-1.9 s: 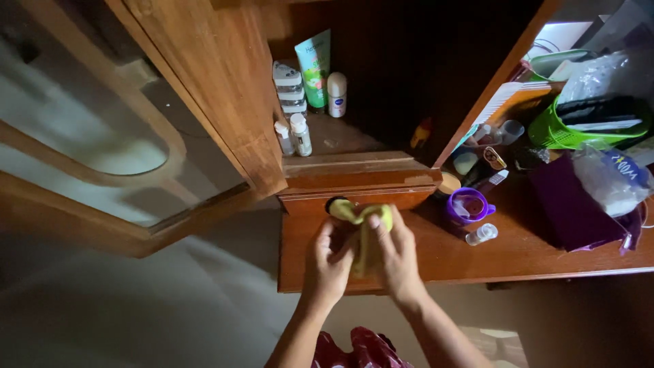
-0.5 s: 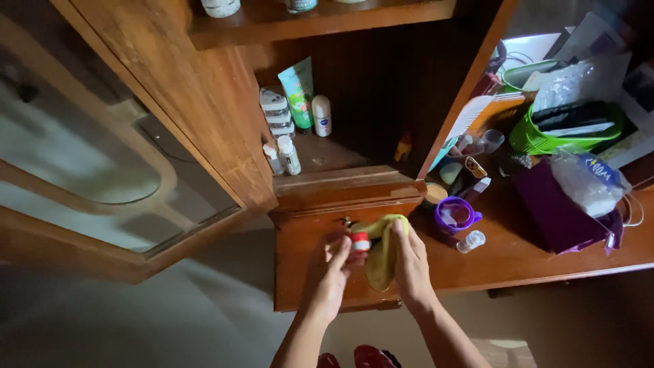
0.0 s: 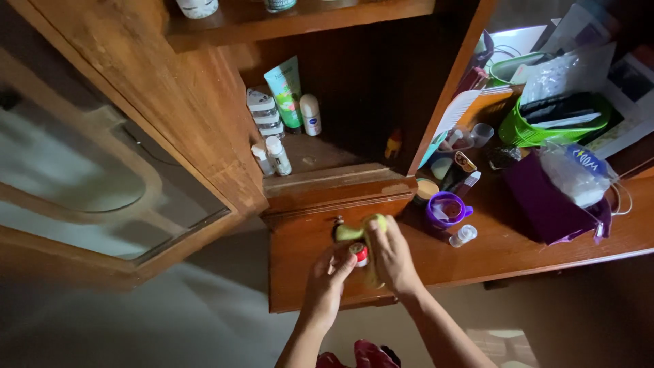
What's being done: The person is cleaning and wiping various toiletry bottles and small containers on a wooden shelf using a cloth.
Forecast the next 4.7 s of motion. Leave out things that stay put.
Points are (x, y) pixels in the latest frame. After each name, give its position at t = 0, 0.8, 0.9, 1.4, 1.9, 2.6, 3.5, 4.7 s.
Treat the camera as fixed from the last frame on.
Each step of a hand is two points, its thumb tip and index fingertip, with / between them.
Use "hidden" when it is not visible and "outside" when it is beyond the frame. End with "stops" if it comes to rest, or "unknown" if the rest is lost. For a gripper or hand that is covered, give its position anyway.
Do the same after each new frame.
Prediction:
yellow cloth with black trim: (368, 237) (382, 269) (387, 269) (453, 280) (505, 275) (522, 301) (365, 220) (324, 241)
small red jar: (359, 255) (373, 250) (369, 226) (370, 156) (377, 155) stops
left hand: (350, 253)/(355, 243) (373, 259)/(368, 241) (374, 233)/(369, 217) (378, 162)/(366, 149) (415, 197)/(408, 180) (466, 252)/(467, 235) (349, 244)/(355, 230) (324, 250)/(312, 226)
right hand: (377, 225)/(365, 228) (385, 230)/(374, 236) (399, 232)/(388, 238) (480, 257)/(463, 256) (548, 263)/(528, 258) (564, 290)/(543, 286) (360, 221)/(360, 217) (344, 268)/(321, 244)

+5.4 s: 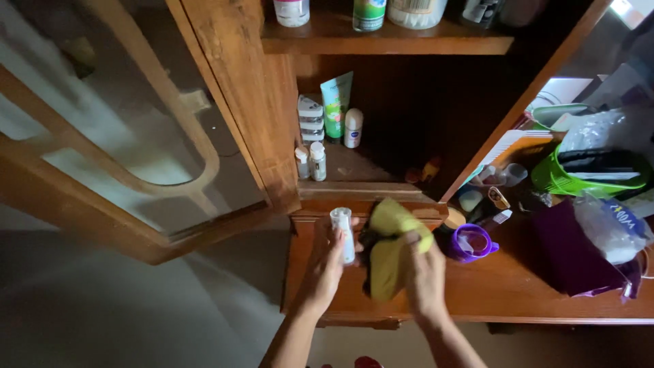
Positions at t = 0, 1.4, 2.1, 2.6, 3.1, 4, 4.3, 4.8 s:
yellow cloth with black trim: (390, 245) (358, 219) (364, 214) (368, 229) (362, 255) (366, 226) (371, 236) (373, 282)
small white bottle with clear cap: (343, 235) hidden (345, 215) (342, 219) (339, 224) (353, 222) (352, 224) (361, 223)
left hand: (336, 231)/(343, 217) (341, 225)/(346, 219) (350, 222)/(350, 212) (350, 237)/(357, 232) (330, 213)/(349, 211) (343, 221)/(345, 211) (338, 216)/(351, 212) (365, 231)/(360, 212)
right hand: (404, 239)/(396, 229) (366, 243)/(364, 224) (370, 237)/(365, 219) (372, 254)/(371, 231) (373, 275)/(367, 256) (375, 225)/(361, 215) (364, 251)/(371, 251) (382, 240)/(362, 238)

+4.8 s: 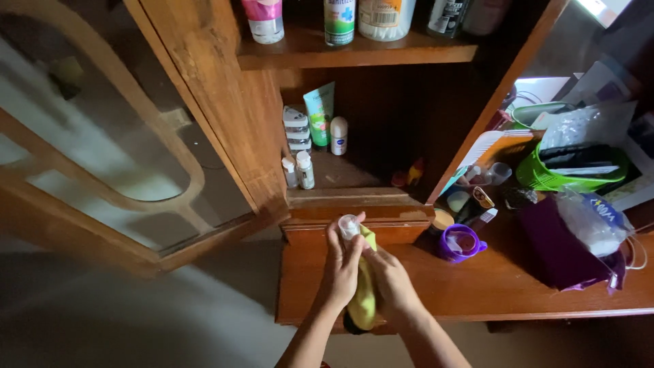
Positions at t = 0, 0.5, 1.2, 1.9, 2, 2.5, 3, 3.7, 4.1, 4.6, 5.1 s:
yellow cloth with black trim: (363, 286) (422, 262) (335, 203) (339, 208) (343, 219) (501, 327) (494, 315) (361, 212) (355, 210) (358, 216) (378, 224)
small white bottle with clear cap: (349, 228) (326, 212) (326, 168) (317, 172) stops
purple plastic mug: (460, 243) (460, 243) (460, 243) (460, 243) (460, 243) (460, 243) (444, 256) (332, 221) (329, 224) (329, 217) (348, 233)
left hand: (353, 236)/(348, 217) (338, 223)/(320, 204) (312, 219)/(308, 208) (320, 221)/(314, 210) (332, 226)/(323, 212) (464, 268)/(465, 216) (453, 272)/(442, 230) (352, 230)/(349, 220) (351, 221)/(339, 210) (349, 218)/(333, 203) (351, 224)/(345, 216)
right hand: (370, 245)/(352, 243) (350, 246)/(358, 217) (321, 173)/(329, 165) (336, 203)/(347, 188) (351, 226)/(360, 207) (531, 315)/(523, 314) (531, 307)/(512, 298) (363, 234)/(377, 207) (360, 213)/(367, 191) (360, 226)/(370, 202) (383, 197)/(372, 192)

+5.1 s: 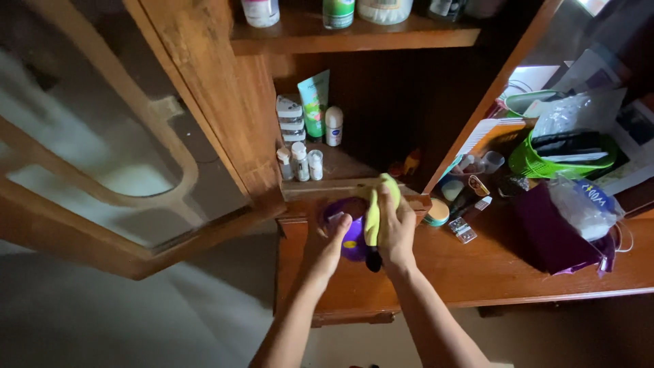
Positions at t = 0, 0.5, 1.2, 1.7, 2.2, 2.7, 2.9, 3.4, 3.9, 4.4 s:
yellow cloth with black trim: (378, 217) (393, 231) (386, 197) (389, 225) (387, 206) (393, 214) (386, 214) (410, 234) (399, 217) (403, 240)
purple plastic mug: (347, 227) (341, 225) (370, 236) (361, 253) (353, 223) (364, 217) (357, 208) (376, 224) (385, 240) (376, 236)
left hand: (351, 218)/(344, 210) (335, 224)/(339, 215) (352, 227)/(367, 219) (337, 224)/(365, 221) (362, 233)/(360, 228) (360, 230)/(360, 242) (359, 228)/(361, 232) (361, 238)/(363, 242) (389, 265)/(373, 254) (375, 256)/(364, 264)
right hand: (383, 190)/(372, 185) (406, 214)/(390, 209) (399, 201)/(376, 200) (388, 211)/(382, 217) (382, 211)/(388, 196) (396, 181)/(379, 187) (390, 210)/(387, 198) (411, 207)/(395, 199) (413, 211)/(393, 204) (416, 216)/(398, 201)

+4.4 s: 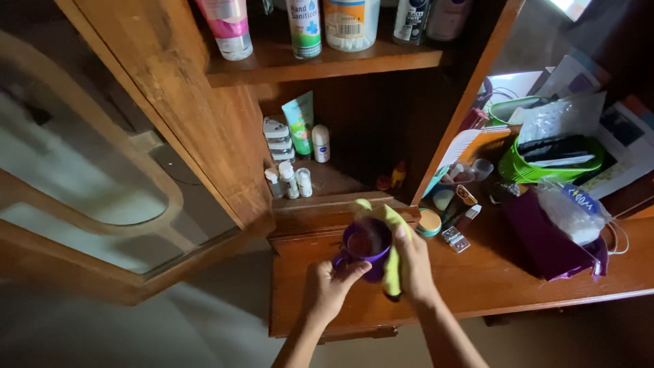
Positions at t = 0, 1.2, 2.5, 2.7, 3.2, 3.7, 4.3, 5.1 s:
yellow cloth with black trim: (391, 250) (400, 253) (357, 207) (353, 202) (334, 244) (303, 245) (319, 232) (480, 285)
purple plastic mug: (367, 247) (372, 250) (349, 170) (348, 165) (342, 162) (344, 154) (347, 148) (346, 147)
left hand: (366, 267)/(356, 276) (348, 250)/(358, 244) (338, 225)/(316, 204) (330, 226)/(315, 210) (334, 264)/(324, 247) (304, 246)/(295, 233) (315, 231)/(316, 221) (457, 238)/(446, 208)
right hand: (401, 226)/(386, 212) (389, 217)/(369, 212) (363, 186)/(362, 169) (360, 176)/(362, 160) (348, 185)/(344, 176) (343, 153)/(344, 155) (346, 155)/(340, 141) (485, 282)/(489, 265)

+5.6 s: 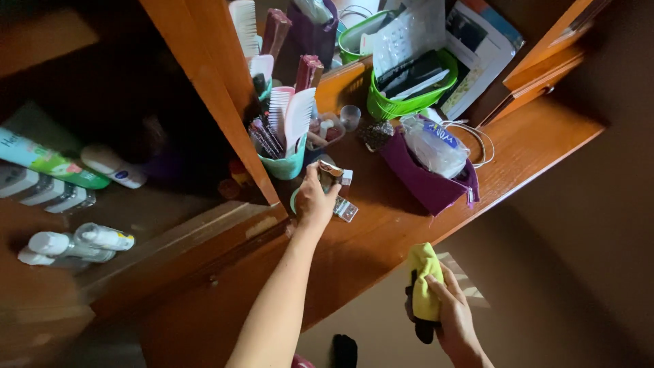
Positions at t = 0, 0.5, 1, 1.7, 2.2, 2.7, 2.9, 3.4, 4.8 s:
yellow cloth with black trim: (424, 286) (403, 260) (413, 274) (351, 232) (235, 280) (178, 316) (180, 321) (184, 303) (241, 282)
lip gloss tube with white cap: (345, 183) (345, 183) (383, 205) (319, 250) (236, 309) (201, 361) hidden hidden (220, 323)
dark cosmetic tube with copper end: (328, 177) (350, 162) stops
left hand: (338, 184)/(320, 164) (341, 196)/(325, 168) (366, 204)/(366, 197) (339, 254)/(346, 241) (223, 334)/(250, 325) (220, 361)/(211, 338) (215, 360)/(202, 329) outside/(187, 326) (202, 361)/(223, 329)
right hand: (431, 277)/(426, 263) (408, 254)/(403, 238) (418, 265)/(415, 251) (341, 269)/(345, 235) (228, 257)/(221, 257) (149, 308)/(160, 289) (171, 309)/(183, 285) (190, 313)/(190, 274) (243, 273)/(234, 257)

